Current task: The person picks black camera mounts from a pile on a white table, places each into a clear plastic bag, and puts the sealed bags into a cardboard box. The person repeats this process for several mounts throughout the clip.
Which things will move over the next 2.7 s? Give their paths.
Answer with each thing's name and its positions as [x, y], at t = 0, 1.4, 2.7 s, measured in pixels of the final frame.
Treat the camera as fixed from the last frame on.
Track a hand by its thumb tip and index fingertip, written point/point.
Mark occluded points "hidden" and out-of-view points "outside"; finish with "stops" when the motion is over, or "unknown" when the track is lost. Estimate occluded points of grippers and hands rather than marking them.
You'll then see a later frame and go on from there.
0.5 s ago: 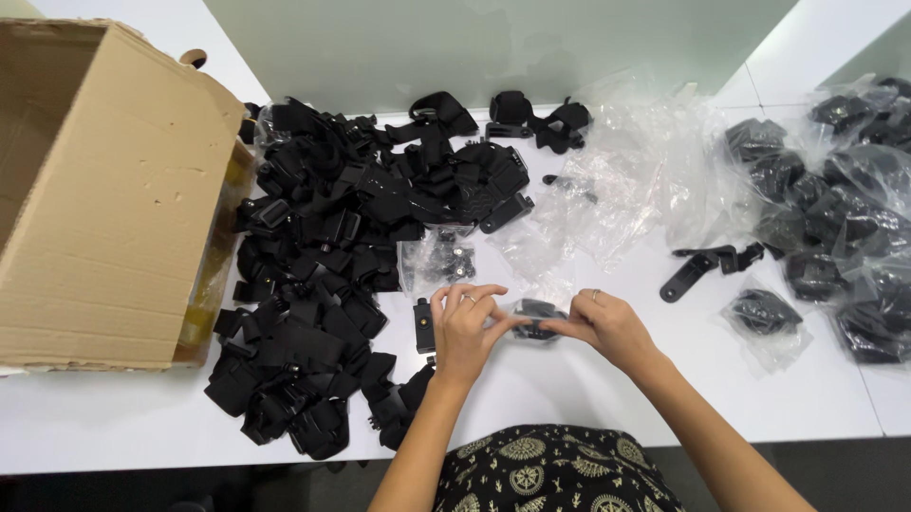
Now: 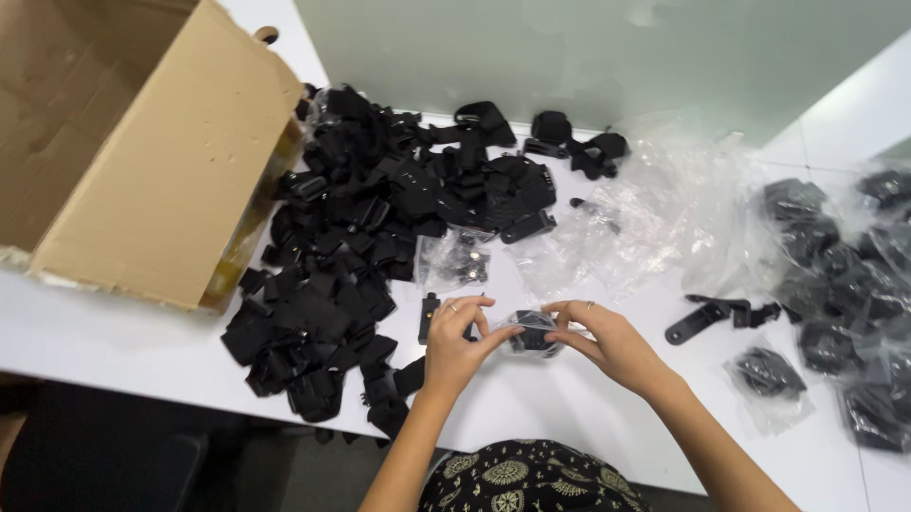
black camera mount in clear plastic bag: [532, 331] outside [205, 142]
left hand: [518, 332]/[483, 337] outside [249, 167]/[243, 134]
right hand: [552, 338]/[565, 326] [89, 190]/[77, 142] [120, 205]/[117, 170]

